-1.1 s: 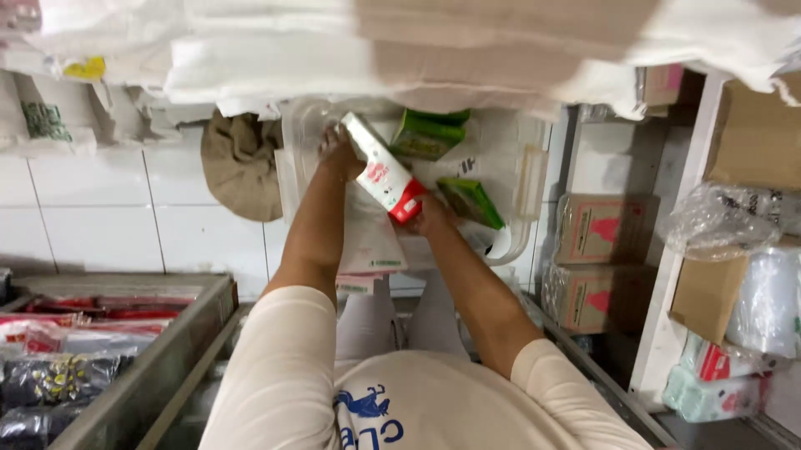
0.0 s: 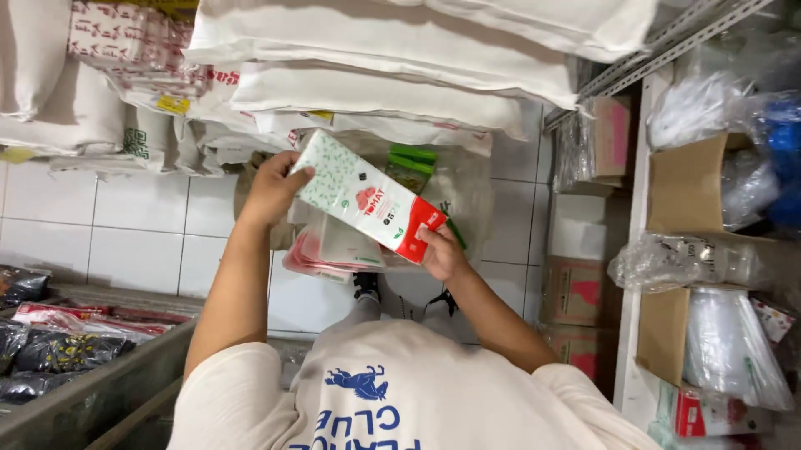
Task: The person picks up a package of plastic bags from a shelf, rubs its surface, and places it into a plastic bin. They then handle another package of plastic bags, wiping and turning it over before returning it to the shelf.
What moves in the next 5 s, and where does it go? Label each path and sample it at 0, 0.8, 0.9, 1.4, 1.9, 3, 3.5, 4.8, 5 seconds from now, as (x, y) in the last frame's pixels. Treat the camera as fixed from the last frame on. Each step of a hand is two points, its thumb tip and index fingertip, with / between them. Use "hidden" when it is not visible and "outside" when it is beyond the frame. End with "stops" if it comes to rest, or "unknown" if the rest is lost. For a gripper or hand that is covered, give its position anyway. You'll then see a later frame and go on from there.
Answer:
red and white TOMAT plastic bag pack: (368, 198) (521, 166) (558, 179) (603, 260) (585, 247) (722, 266) (708, 286) (655, 289) (687, 254)
left hand: (311, 168)/(310, 161) (581, 259)/(668, 214) (621, 267)/(703, 240) (664, 311)/(691, 300) (691, 306)/(723, 302) outside outside/(800, 392) outside outside
right hand: (420, 229)/(414, 210) (630, 326)/(677, 293) (597, 353)/(649, 312) (718, 380)/(794, 318) (696, 358)/(780, 325) outside outside (732, 402)/outside (793, 396)/outside

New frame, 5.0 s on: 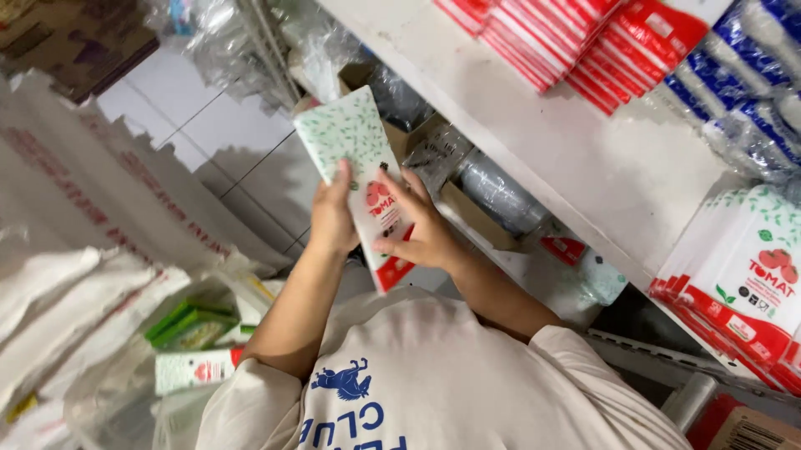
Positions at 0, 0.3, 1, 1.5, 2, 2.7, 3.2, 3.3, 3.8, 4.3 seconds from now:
red and white TOMAT plastic bag pack: (362, 188) (352, 119) outside outside outside outside outside outside hidden hidden
left hand: (343, 166)/(361, 157) (318, 56)/(336, 44) outside outside outside (250, 139)/(258, 121) (186, 341)/(196, 320) (170, 361)/(182, 339) outside/(53, 432) (123, 404)/(124, 397)
right hand: (376, 243)/(386, 171) (406, 182)/(399, 183) outside outside outside (365, 112)/(348, 95) (258, 273)/(241, 269) (242, 298)/(223, 296) (145, 392)/(133, 390) (188, 380)/(192, 381)

